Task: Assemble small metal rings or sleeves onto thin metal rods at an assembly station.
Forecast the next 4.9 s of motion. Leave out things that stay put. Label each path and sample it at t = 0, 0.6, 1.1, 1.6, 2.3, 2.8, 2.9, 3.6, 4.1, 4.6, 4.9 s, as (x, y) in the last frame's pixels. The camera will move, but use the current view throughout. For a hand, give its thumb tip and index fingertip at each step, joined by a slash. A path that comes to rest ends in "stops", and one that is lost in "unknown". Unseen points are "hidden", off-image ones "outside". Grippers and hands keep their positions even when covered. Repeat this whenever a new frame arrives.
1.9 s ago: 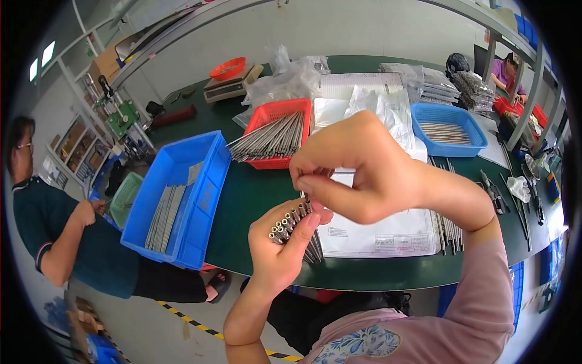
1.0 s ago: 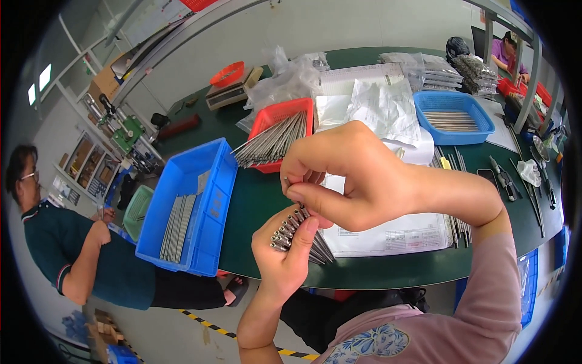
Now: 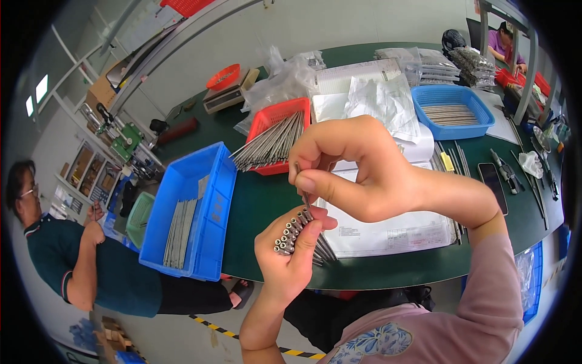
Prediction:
bundle of metal tubes: (296, 239) (297, 240) (297, 236) (295, 241) (304, 233) (286, 250) (287, 246) (290, 239) stops
thin metal pin: (302, 188) (296, 191) (299, 195) (291, 201) hidden hidden hidden (280, 195) (276, 197) (283, 204) (276, 195)
slim metal tube: hidden hidden hidden hidden (314, 205) (280, 113) hidden hidden hidden hidden hidden
left hand: (317, 221)/(319, 211) (319, 224)/(321, 211) (319, 218)/(321, 211) (314, 225)/(311, 221) (321, 218)/(324, 200) (301, 231)/(304, 214) (301, 228)/(304, 211) (307, 221)/(310, 207) (308, 221)/(309, 206) (310, 222)/(311, 210) (306, 217)/(310, 208)
right hand: (304, 180)/(307, 180) (303, 186)/(304, 184) (315, 185)/(308, 187) (305, 198)/(296, 197) (335, 203)/(328, 196) (278, 89)/(278, 82) (294, 124)/(293, 120) (280, 183)/(281, 176) (276, 186)/(278, 180) (285, 193)/(282, 189) (286, 191)/(288, 190)

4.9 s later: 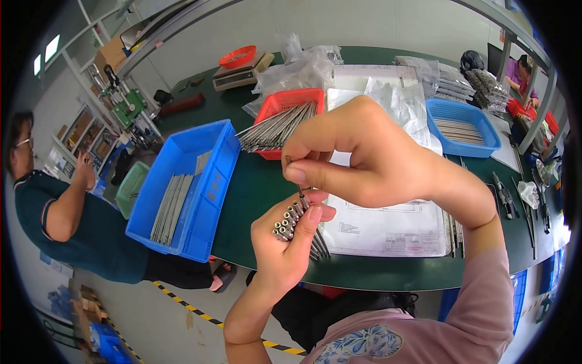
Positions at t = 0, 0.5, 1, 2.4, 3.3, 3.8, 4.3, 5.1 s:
bundle of metal tubes: (295, 226) (296, 225) (300, 223) (296, 242) (297, 233) (297, 229) (300, 233) (295, 232)
thin metal pin: (296, 178) (307, 180) (306, 183) (297, 191) (312, 176) (305, 175) (311, 174) hidden
left hand: (318, 207)/(320, 199) (321, 209)/(323, 196) (326, 208)/(326, 197) (319, 225)/(315, 223) (323, 216)/(328, 209) (325, 213)/(328, 211) (326, 214)/(332, 210) (319, 213)/(324, 213)
right hand: (307, 176)/(309, 175) (307, 167)/(311, 163) (311, 163)/(312, 160) (301, 197)/(330, 190) (306, 176)/(338, 184) (302, 182)/(322, 180) (307, 182)/(326, 181) (320, 185)/(331, 179)

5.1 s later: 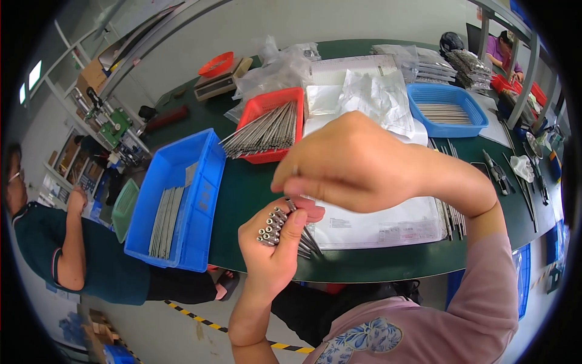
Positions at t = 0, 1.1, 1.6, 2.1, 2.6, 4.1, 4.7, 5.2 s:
thin metal pin: hidden hidden hidden hidden (279, 175) (275, 179) (272, 186) (266, 174)
slim metal tube: (305, 228) (471, 172) (450, 201) hidden hidden hidden hidden hidden
left hand: (303, 210)/(309, 210) (268, 185)/(254, 162) (263, 203)/(263, 179) (296, 210)/(300, 189) (302, 205)/(307, 189) (300, 207)/(305, 191) (296, 204)/(306, 199) (297, 200)/(306, 187)
right hand: (296, 182)/(308, 175) (464, 150)/(476, 153) (450, 196)/(448, 189) (331, 187)/(318, 183) (282, 172)/(294, 175) (276, 176)/(277, 170) (280, 178)/(276, 174) (248, 137)/(281, 153)

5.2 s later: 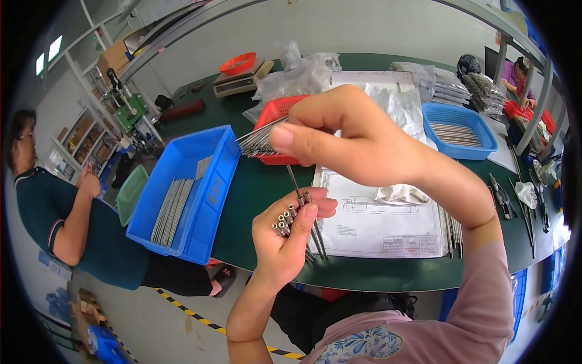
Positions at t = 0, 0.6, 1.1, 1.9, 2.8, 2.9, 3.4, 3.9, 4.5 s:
bundle of metal tubes: (292, 225) (294, 226) (285, 229) (301, 228) (278, 236) (279, 232) (277, 227) (283, 232) (344, 204)
thin metal pin: (291, 173) (301, 189) (287, 189) hidden hidden hidden (280, 178) (283, 203) hidden
slim metal tube: (316, 227) (317, 226) (313, 230) (321, 214) (272, 129) hidden hidden hidden hidden
left hand: (312, 203)/(321, 192) (317, 209)/(325, 198) (307, 209)/(315, 210) (324, 212)/(324, 194) (293, 215)/(305, 199) (294, 212)/(306, 197) (292, 207)/(304, 193) (304, 216)/(315, 206) (357, 206)/(363, 191)
right hand: (280, 135)/(305, 155) (282, 163)/(313, 173) (287, 191)/(300, 196) (324, 193)/(325, 187) (293, 127)/(292, 124) (287, 131)/(282, 130) (283, 177)/(288, 173) (284, 185)/(281, 182) (349, 184)/(350, 178)

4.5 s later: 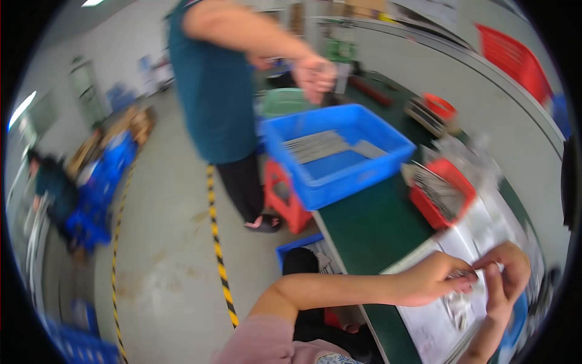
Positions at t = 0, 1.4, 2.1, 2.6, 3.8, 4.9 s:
bundle of metal tubes: (459, 275) (425, 278) (473, 258) (436, 267) stops
left hand: (468, 283)/(472, 278) (470, 272)/(480, 254) (472, 267)/(475, 266) (450, 271)/(451, 273) (450, 265)/(451, 264) (449, 270)/(455, 266)
right hand: (489, 265)/(487, 263) (402, 290)/(403, 281) (409, 291)/(413, 273) (446, 272)/(443, 272) (477, 249)/(484, 233) (473, 248)/(475, 246)

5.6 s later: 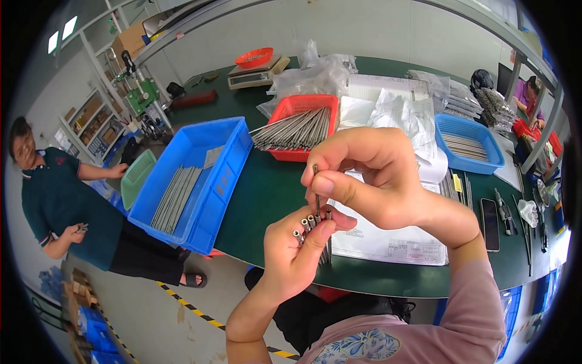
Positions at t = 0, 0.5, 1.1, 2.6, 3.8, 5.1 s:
bundle of metal tubes: (313, 230) (312, 229) (314, 225) (321, 225) stops
left hand: (331, 222)/(342, 219) (333, 221)/(342, 217) (333, 215)/(339, 214) (338, 215)/(346, 213) (338, 208)/(340, 207) (342, 211)/(335, 221)
right hand: (317, 182)/(316, 182) (317, 191)/(306, 180) (327, 180)/(309, 168) (329, 183)/(332, 179) (334, 179)/(316, 164) (323, 185)/(315, 171)

